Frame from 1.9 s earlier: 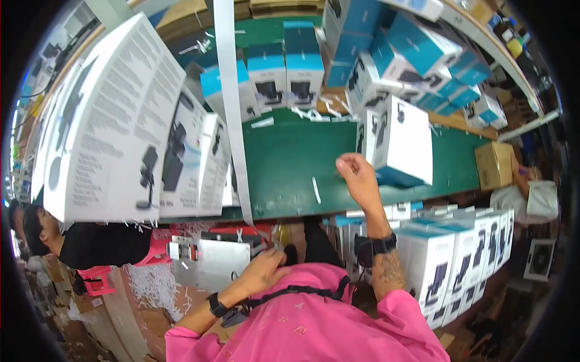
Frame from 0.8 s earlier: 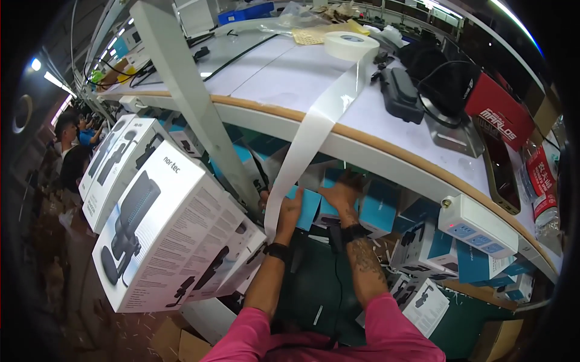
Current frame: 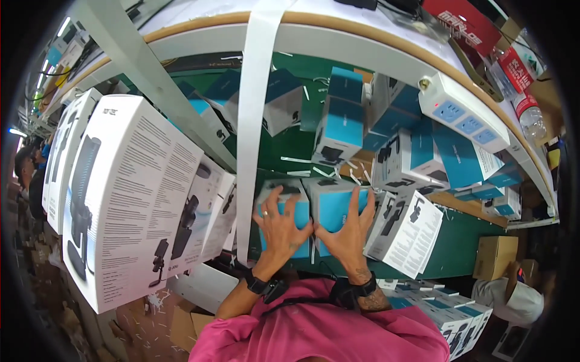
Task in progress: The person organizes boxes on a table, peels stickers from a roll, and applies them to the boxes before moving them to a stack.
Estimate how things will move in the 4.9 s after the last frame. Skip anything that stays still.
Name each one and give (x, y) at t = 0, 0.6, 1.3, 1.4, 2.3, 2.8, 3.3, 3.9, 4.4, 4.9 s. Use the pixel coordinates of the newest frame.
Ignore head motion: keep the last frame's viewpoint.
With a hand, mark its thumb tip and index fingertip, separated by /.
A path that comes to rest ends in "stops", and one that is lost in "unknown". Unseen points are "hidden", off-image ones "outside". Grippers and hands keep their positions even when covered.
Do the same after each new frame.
white and teal microphone box: (283, 217) (289, 241) (269, 310) (267, 316) (315, 325) (306, 311) stops
white and teal microphone box: (340, 213) (330, 232) (312, 308) (310, 320) (331, 329) (330, 329) hidden hidden hidden hidden
white and teal microphone box: (339, 134) (339, 134) (339, 134) (339, 134) (339, 134) (339, 134) (339, 134) (324, 133) (336, 168) (322, 253)
white and teal microphone box: (282, 101) (282, 101) (282, 101) (282, 101) (282, 101) (282, 101) (282, 101) (289, 114) (291, 144) (284, 223)
left hand: (308, 221)/(293, 195) (273, 229)/(286, 228) (258, 292)/(271, 295) (261, 304)/(270, 305) (317, 327)/(308, 316) (298, 325)/(295, 319) (291, 225)/(289, 224) (305, 90)/(294, 80) (289, 144)/(269, 134) (277, 246)/(273, 229)
right hand: (322, 224)/(359, 188) (350, 220)/(339, 220) (305, 323)/(331, 314) (303, 332)/(326, 326) (326, 337)/(333, 337) (306, 338)/(301, 339) (305, 257)/(306, 252) (334, 123)/(341, 119) (360, 173)/(348, 165) (315, 266)/(329, 253)

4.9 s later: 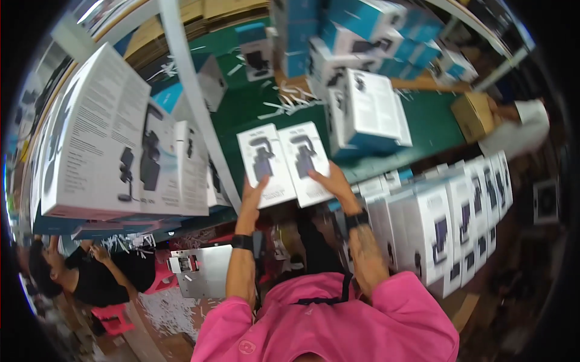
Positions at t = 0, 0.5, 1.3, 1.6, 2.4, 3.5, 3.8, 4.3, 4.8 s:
white and teal microphone box: (308, 163) (359, 292) (388, 266) (388, 265) hidden hidden hidden hidden hidden
white and teal microphone box: (256, 52) (256, 52) (256, 52) (256, 52) (256, 52) (302, 106) (317, 167) (322, 182) (376, 296)
white and teal microphone box: (266, 166) (322, 295) (363, 266) (363, 266) hidden hidden hidden hidden hidden
white and teal microphone box: (208, 81) (208, 81) (208, 81) (208, 81) (208, 81) (248, 87) (263, 172) (274, 189) (336, 304)
left hand: (267, 180)/(257, 173) (327, 295)/(324, 293) (363, 267)/(347, 264) (366, 262)/(346, 258) (262, 96)/(245, 92) (270, 105)/(218, 88) (284, 201)/(238, 195) (281, 208)/(278, 199) (346, 307)/(342, 300)
right hand: (309, 176)/(316, 164) (362, 305)/(373, 286) (392, 277)/(385, 280) (387, 274)/(379, 275) (285, 98)/(293, 91) (291, 138)/(330, 103) (331, 197)/(344, 183) (323, 199)/(333, 183) (375, 307)/(384, 294)

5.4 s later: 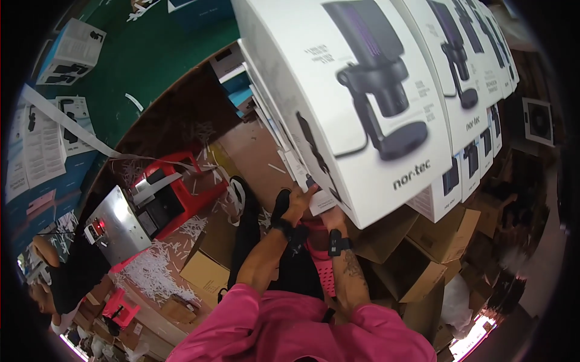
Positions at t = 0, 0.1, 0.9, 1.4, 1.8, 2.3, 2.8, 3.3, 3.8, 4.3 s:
white and teal microphone box: (77, 47) (77, 47) (77, 47) (87, 37) (138, 27) (155, 117) (331, 233) (367, 182) (374, 179) hidden
white and teal microphone box: (62, 70) (62, 70) (62, 70) (77, 60) (114, 73) (137, 157) (282, 236) (325, 196) (333, 187) hidden
left hand: (316, 188)/(309, 189) (317, 187)/(307, 184) (75, 25)/(73, 31) unknown
right hand: (340, 194)/(330, 188) (338, 191)/(327, 186) (128, 59)/(139, 59) (108, 9)/(107, 36) (163, 7)/(155, 18) (176, 148)/(191, 94) (333, 258)/(347, 224) (375, 210)/(374, 204) (335, 219)/(324, 218) (87, 84)/(97, 79)

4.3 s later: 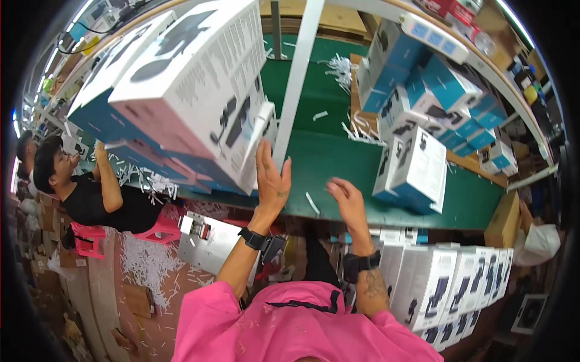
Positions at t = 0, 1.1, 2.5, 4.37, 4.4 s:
white sticker backing strip: (297, 81) (317, 47) (322, 27) (306, 67) (306, 68)
white and teal microphone box: hidden (277, 84) (336, 143) (328, 189) (328, 190)
left hand: (288, 162)/(268, 144) (298, 152)/(297, 154) (325, 110)/(334, 99) (293, 133)/(303, 129) (293, 133)/(302, 129)
right hand: (334, 186)/(331, 181) (292, 76)/(296, 62) (349, 105)/(345, 80) (344, 155)/(344, 151) (344, 157)/(344, 152)

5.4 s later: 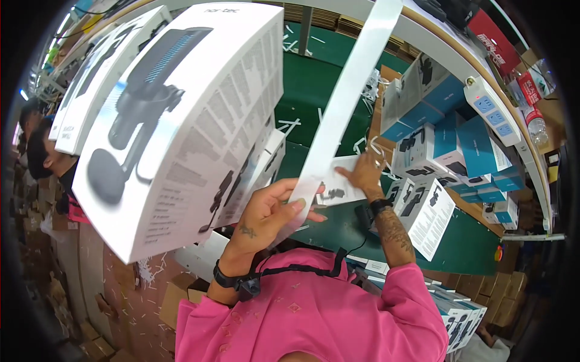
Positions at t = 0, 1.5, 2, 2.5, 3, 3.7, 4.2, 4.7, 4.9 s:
white sticker backing strip: (343, 104) (366, 98) (343, 103) (340, 104) (326, 94) (381, 90) (382, 96) (323, 118) (320, 147)
white and teal microphone box: (340, 183) (349, 212) (332, 212) (332, 210) (369, 198) (428, 222) stops
white and teal microphone box: hidden hidden hidden hidden (277, 82) (277, 82) (309, 111) (344, 213) (347, 213)
left hand: (302, 201)/(314, 183) (336, 172)/(352, 153) (303, 176)/(311, 164) (302, 180)/(311, 170) (307, 191)/(313, 176) (321, 210)/(332, 199) (336, 201)/(347, 191) (284, 203)/(293, 186) (292, 204)/(301, 186)
right hand: (336, 173)/(363, 153) (406, 151)/(406, 136) (343, 181)/(340, 176) (318, 198)/(336, 176) (334, 200)/(350, 170) (303, 126)/(316, 96) (319, 115)/(324, 88) (351, 187)/(357, 166) (325, 203)/(340, 170)

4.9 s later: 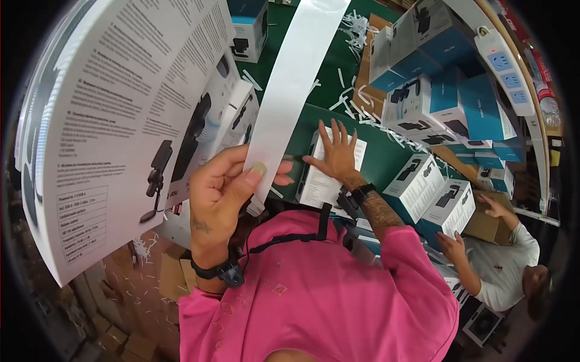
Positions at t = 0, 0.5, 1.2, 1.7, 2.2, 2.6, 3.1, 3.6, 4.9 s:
white sticker backing strip: (288, 95) (351, 104) (379, 46) (400, 18) (371, 7) (375, 12) (366, 6) (325, 26) outside
white and teal microphone box: (333, 170) (335, 174) (330, 153) (330, 153) (330, 153) (330, 153) (330, 153) (315, 146) (336, 145)
left hand: (255, 170)/(268, 146) (322, 179)/(332, 147) (340, 165)/(354, 135) (351, 120)/(367, 87) (351, 116)/(366, 78) (350, 109)/(362, 77) (344, 91)/(360, 69) (303, 90)/(303, 69) (280, 88)/(272, 64)
right hand: (308, 158)/(324, 122) (300, 204)/(318, 165) (393, 82)/(422, 30) (386, 109)/(401, 76) (385, 95)/(388, 62) (384, 100)/(391, 68) (406, 83)/(403, 61) (334, 112)/(336, 111) (338, 143)/(369, 133)

